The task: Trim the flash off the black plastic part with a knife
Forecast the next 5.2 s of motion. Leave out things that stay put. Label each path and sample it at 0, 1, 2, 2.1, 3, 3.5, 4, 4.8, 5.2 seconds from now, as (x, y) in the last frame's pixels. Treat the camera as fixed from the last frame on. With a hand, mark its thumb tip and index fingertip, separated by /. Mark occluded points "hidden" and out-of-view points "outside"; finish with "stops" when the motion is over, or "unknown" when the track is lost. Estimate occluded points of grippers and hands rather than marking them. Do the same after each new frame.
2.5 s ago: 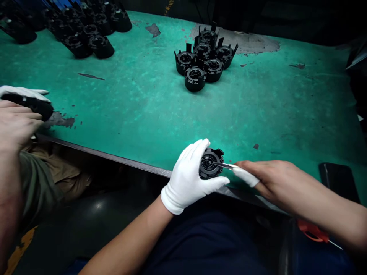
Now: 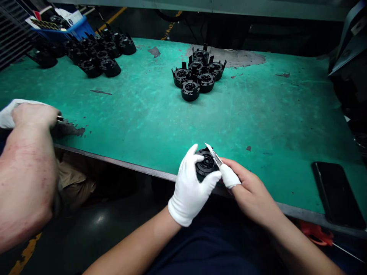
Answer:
round black plastic part: (206, 163) (209, 162) (210, 164) (211, 164) (212, 163) (213, 165) (214, 166) (207, 158) (208, 157)
metal trimming knife: (220, 163) (231, 169) (248, 167) (252, 165) (227, 165) (233, 179) (241, 171) (227, 166) (226, 161)
left hand: (218, 176)/(204, 156) (222, 179)/(203, 146) (217, 178)/(209, 183) (210, 176)/(204, 183) (227, 177)/(211, 148) (233, 179)/(211, 150) (234, 181)/(214, 152) (215, 178)/(220, 143) (215, 176)/(220, 143)
right hand: (228, 171)/(215, 158) (244, 177)/(228, 167) (258, 179)/(247, 168) (258, 176)/(247, 168) (242, 171)/(229, 161) (248, 183)/(235, 174) (254, 181)/(241, 172) (238, 166)/(228, 163) (245, 162)/(230, 157)

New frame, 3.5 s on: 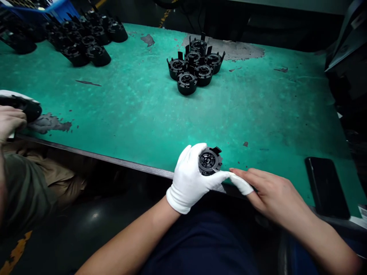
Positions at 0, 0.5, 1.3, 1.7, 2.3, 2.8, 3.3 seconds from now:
round black plastic part: (209, 161) (211, 163) (203, 155) (205, 154) (207, 159) stops
metal trimming knife: (229, 175) (238, 167) (224, 162) (223, 157) (227, 173) (224, 174) (224, 174)
left hand: (229, 175)/(208, 146) (230, 178)/(210, 148) (211, 174)/(217, 138) (212, 173)/(217, 139) (225, 175)/(204, 143) stops
right hand: (244, 179)/(231, 170) (250, 177)/(238, 168) (235, 162)/(224, 159) (242, 159)/(226, 154) (241, 183)/(224, 170) (240, 183)/(221, 171) (241, 182)/(220, 170)

